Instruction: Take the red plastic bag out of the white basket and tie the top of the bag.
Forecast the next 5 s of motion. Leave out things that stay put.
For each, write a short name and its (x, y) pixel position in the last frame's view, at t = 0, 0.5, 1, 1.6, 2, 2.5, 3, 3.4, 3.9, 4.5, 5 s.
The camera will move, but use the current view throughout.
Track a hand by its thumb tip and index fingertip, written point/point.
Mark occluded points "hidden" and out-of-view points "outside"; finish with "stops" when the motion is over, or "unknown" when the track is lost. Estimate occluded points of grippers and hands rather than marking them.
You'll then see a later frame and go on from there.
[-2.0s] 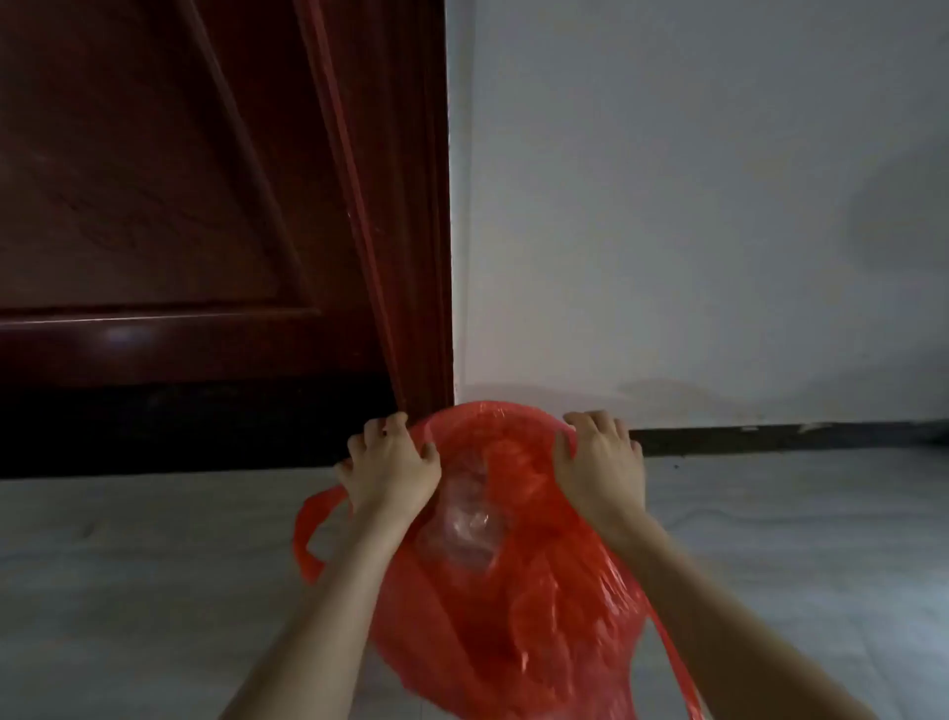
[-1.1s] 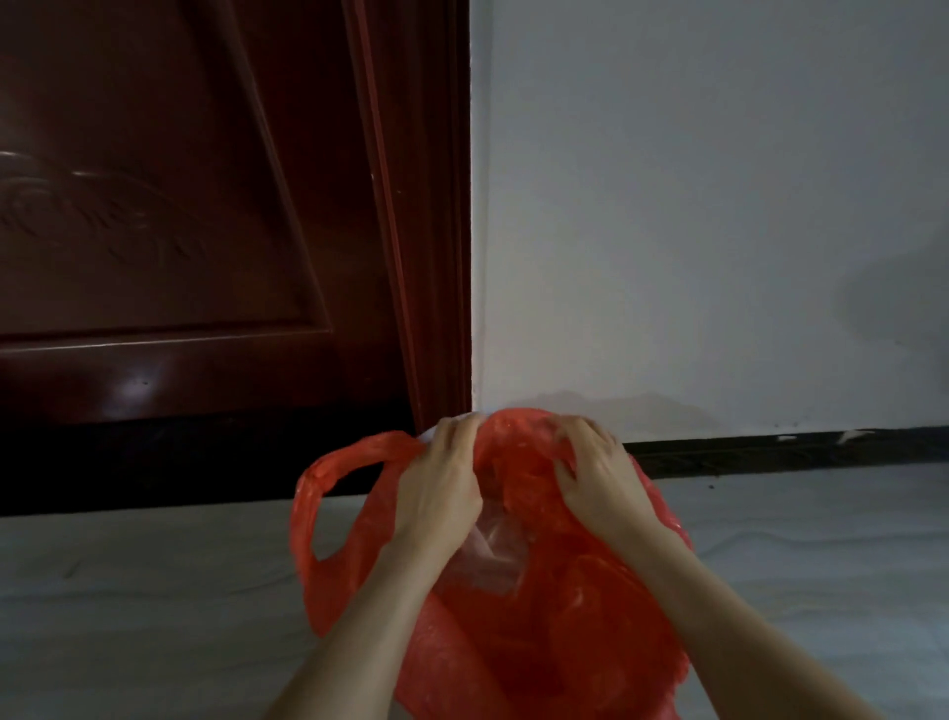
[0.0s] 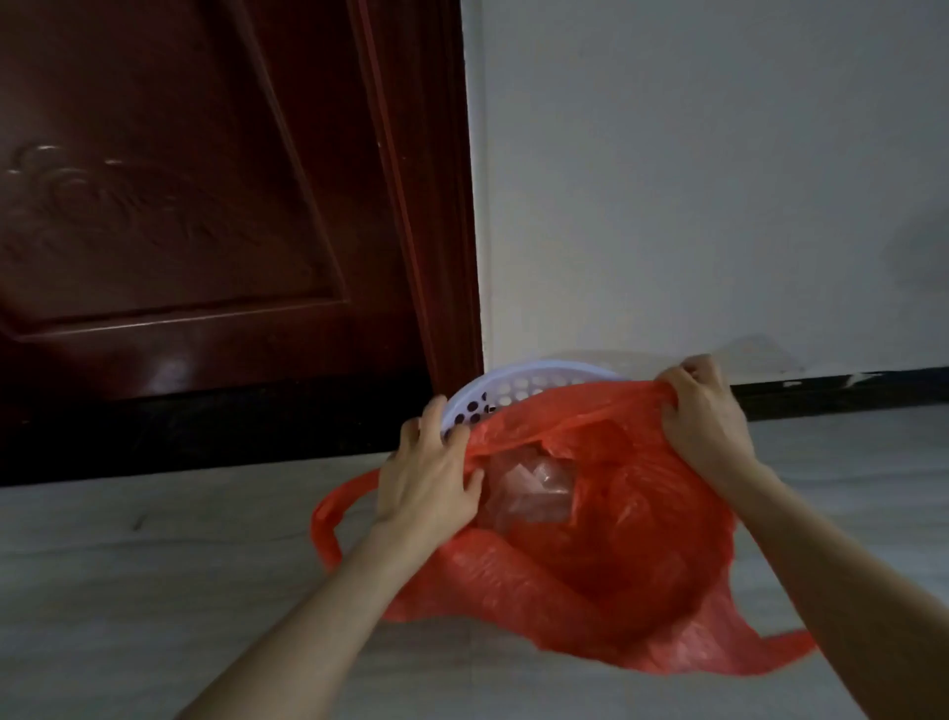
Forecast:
red plastic bag: (571, 534) (590, 539) (575, 541) (579, 518) (575, 525) (584, 514) (572, 522) (552, 524) (539, 546) (535, 488) (534, 454)
left hand: (481, 462)/(464, 426) (457, 456)/(456, 445) (506, 606)/(501, 463) (482, 482)/(489, 490) (485, 455)/(483, 454) (494, 462)/(502, 459) (500, 489)/(526, 463) (444, 461)/(452, 456) (491, 471)/(497, 460) (370, 444)/(347, 394) (444, 466)/(438, 422)
right hand: (667, 398)/(661, 385) (699, 454)/(688, 438) (634, 575)/(639, 466) (672, 482)/(638, 427) (596, 566)/(606, 465) (682, 523)/(669, 539) (611, 447)/(597, 425) (590, 461)/(608, 397) (532, 485)/(514, 514) (566, 433)/(567, 434) (566, 399)/(564, 416)

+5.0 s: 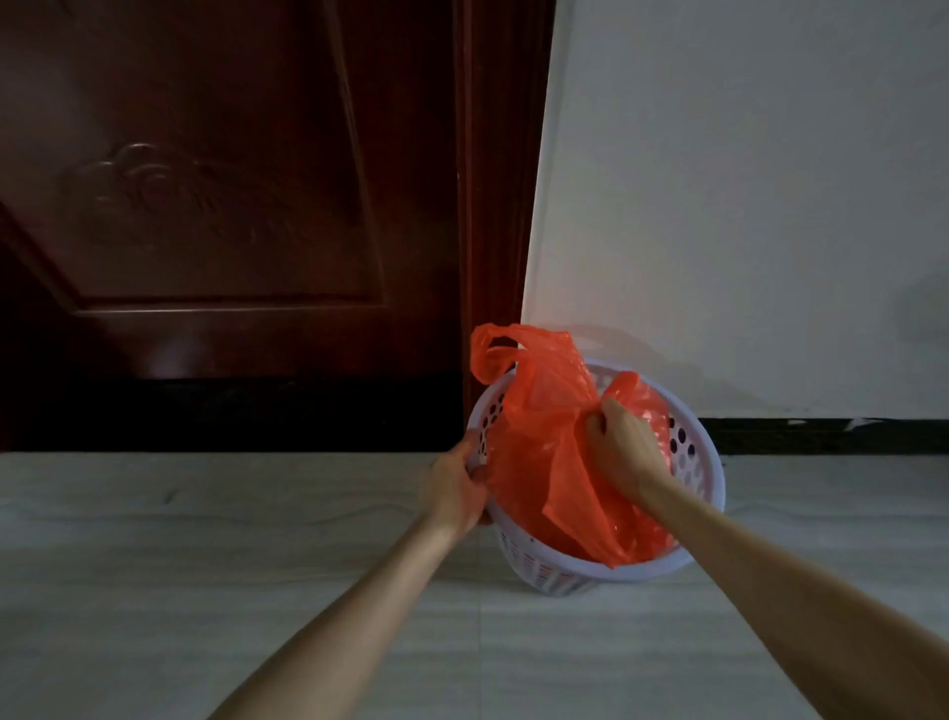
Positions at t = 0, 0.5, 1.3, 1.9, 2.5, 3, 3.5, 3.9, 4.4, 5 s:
red plastic bag: (564, 460) (558, 339) (213, 541) (291, 579) (292, 519) (311, 507) (312, 532) (315, 521) (296, 580) (292, 587)
left hand: (480, 464)/(475, 424) (393, 273)/(384, 274) (20, 371)/(47, 349) (271, 441)/(250, 367) (195, 398)/(194, 387) (242, 410)/(261, 398) (240, 472)/(241, 446) (169, 464)/(189, 467) (149, 511)/(196, 500) (172, 495)/(182, 521)
right hand: (597, 413)/(593, 428) (588, 232)/(590, 257) (304, 429)/(271, 425) (415, 498)/(412, 490) (364, 433)/(400, 339) (436, 369)/(425, 362) (397, 395)/(380, 394) (436, 370)/(421, 395) (380, 453)/(387, 419) (372, 432)/(364, 439)

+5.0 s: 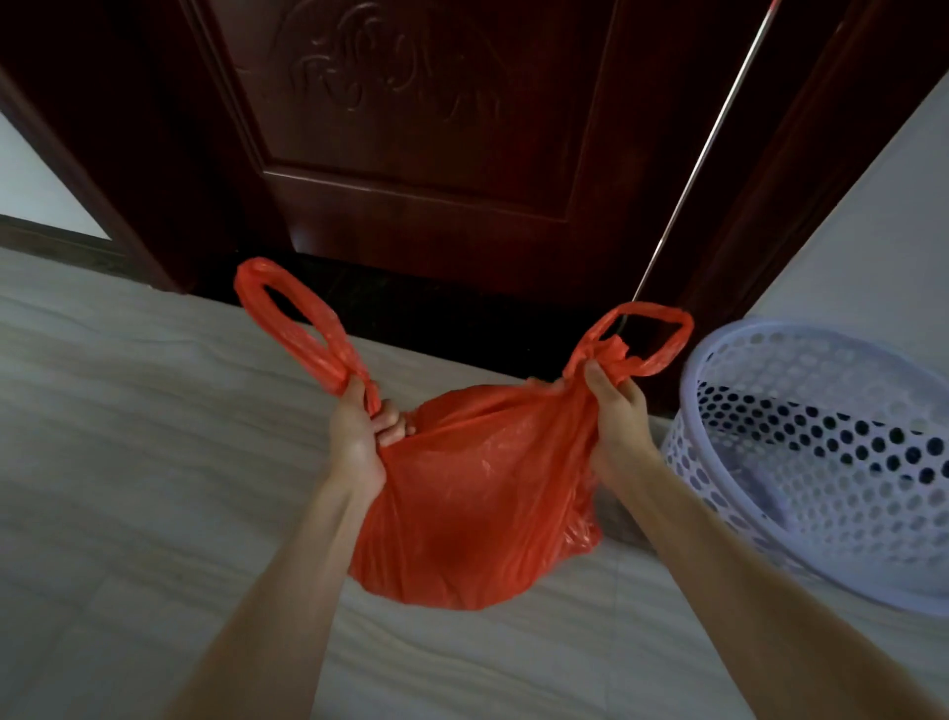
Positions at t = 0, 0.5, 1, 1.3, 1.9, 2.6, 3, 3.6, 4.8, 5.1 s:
red plastic bag: (474, 497) (481, 500) (493, 505) (503, 521) (504, 516) (504, 526) (511, 517) (507, 517) (520, 526) (517, 526)
left hand: (364, 372)/(377, 401) (381, 378)/(402, 393) (412, 408)/(427, 415) (401, 384)/(420, 412) (444, 415)/(459, 410) (453, 418)/(472, 422) (465, 411)/(472, 412) (510, 459)/(523, 429) (516, 477)/(515, 448) (517, 471)/(515, 458)
right hand: (580, 359)/(570, 364) (566, 397)/(553, 400) (568, 388)/(573, 401) (543, 414)/(533, 411) (563, 403)/(530, 397) (562, 417)/(547, 419) (546, 421)/(532, 414) (538, 411)/(540, 390) (541, 447)/(530, 454) (538, 443)/(524, 447)

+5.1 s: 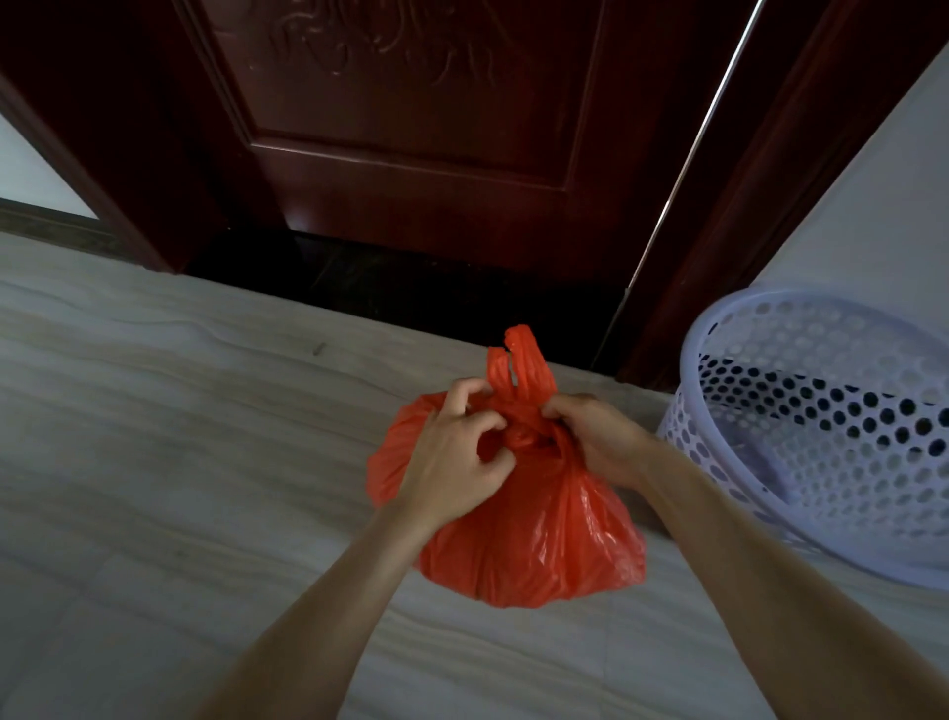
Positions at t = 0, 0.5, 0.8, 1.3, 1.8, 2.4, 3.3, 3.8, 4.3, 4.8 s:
red plastic bag: (512, 502) (514, 501) (511, 495) (509, 497) (495, 499) (491, 495) (490, 499) (473, 510) (475, 507) (480, 470)
left hand: (511, 447)/(509, 433) (515, 438)/(511, 438) (500, 416)/(493, 437) (487, 414)/(493, 408) (407, 478)/(410, 498) (419, 379)/(464, 395) (503, 410)/(496, 405) (481, 414)/(472, 433) (480, 400)/(490, 441) (477, 397)/(493, 394)
right hand: (534, 418)/(519, 422) (536, 418)/(535, 423) (524, 408)/(510, 417) (543, 400)/(530, 388) (578, 424)/(563, 415) (554, 424)/(537, 410) (598, 400)/(580, 398) (533, 411)/(531, 403) (567, 365)/(533, 358) (577, 430)/(550, 437)

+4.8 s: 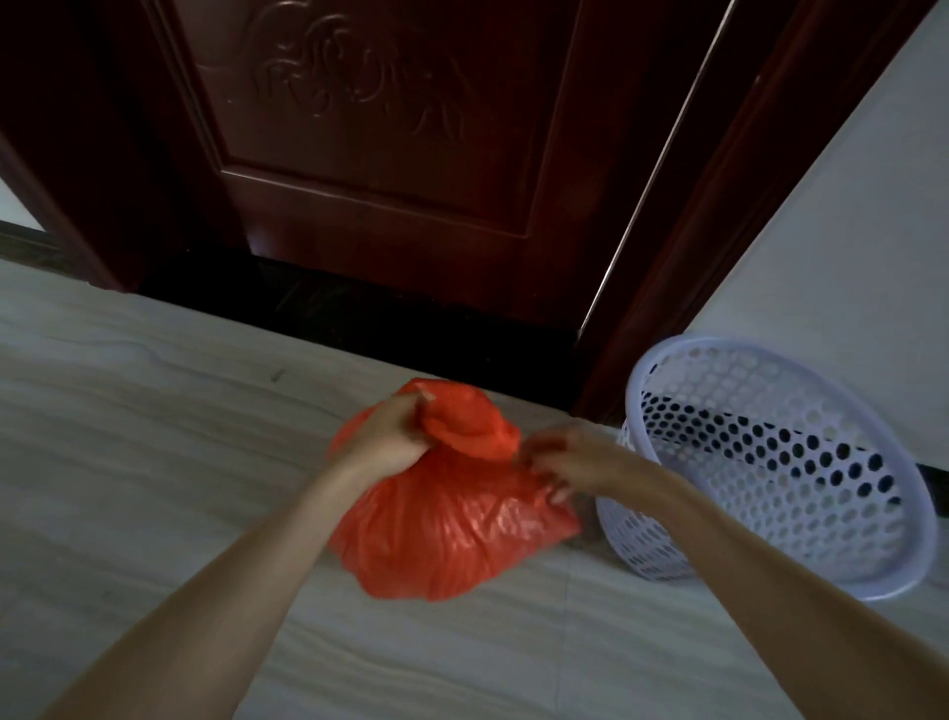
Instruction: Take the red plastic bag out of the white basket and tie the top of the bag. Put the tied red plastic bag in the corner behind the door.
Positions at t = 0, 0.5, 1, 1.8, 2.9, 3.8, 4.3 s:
red plastic bag: (442, 497) (428, 535) (406, 520) (399, 524) (401, 518) hidden hidden
left hand: (441, 425)/(457, 423) (458, 477)/(462, 475) (411, 442)/(432, 410) (398, 460)/(405, 447) (345, 424)/(329, 433) unknown
right hand: (535, 459)/(510, 465) (474, 471)/(454, 466) (482, 480)/(460, 491) (439, 468)/(432, 445) (452, 482)/(476, 501) unknown

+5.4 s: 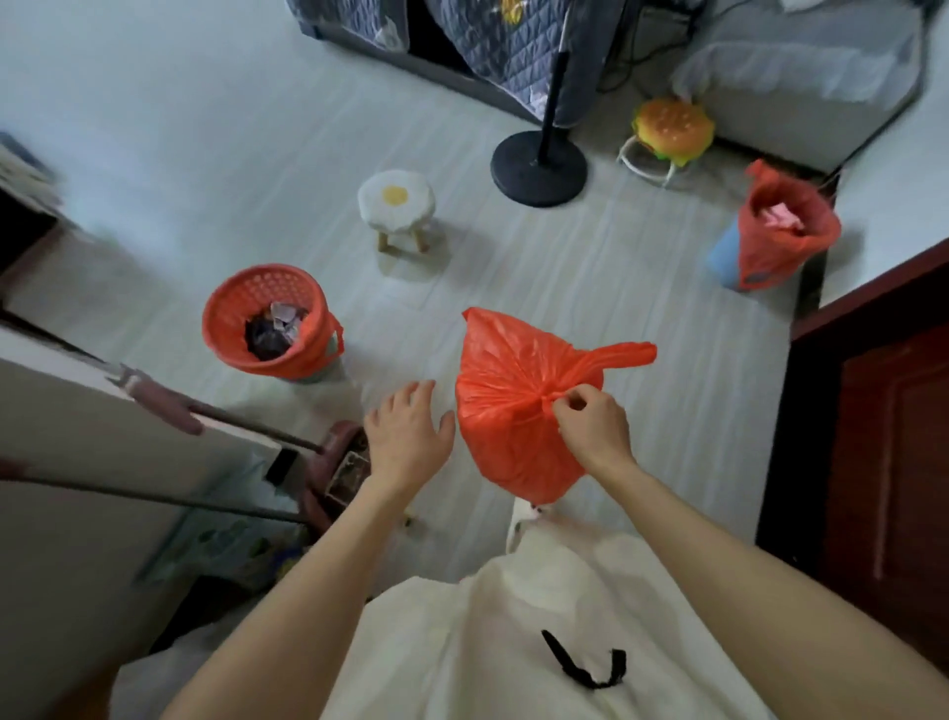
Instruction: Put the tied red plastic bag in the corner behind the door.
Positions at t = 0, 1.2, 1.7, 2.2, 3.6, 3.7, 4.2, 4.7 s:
red plastic bag: (522, 404) outside outside outside outside outside outside outside
left hand: (445, 412)/(426, 378) outside outside outside outside outside outside outside
right hand: (555, 398)/(551, 407) outside outside outside outside outside outside outside

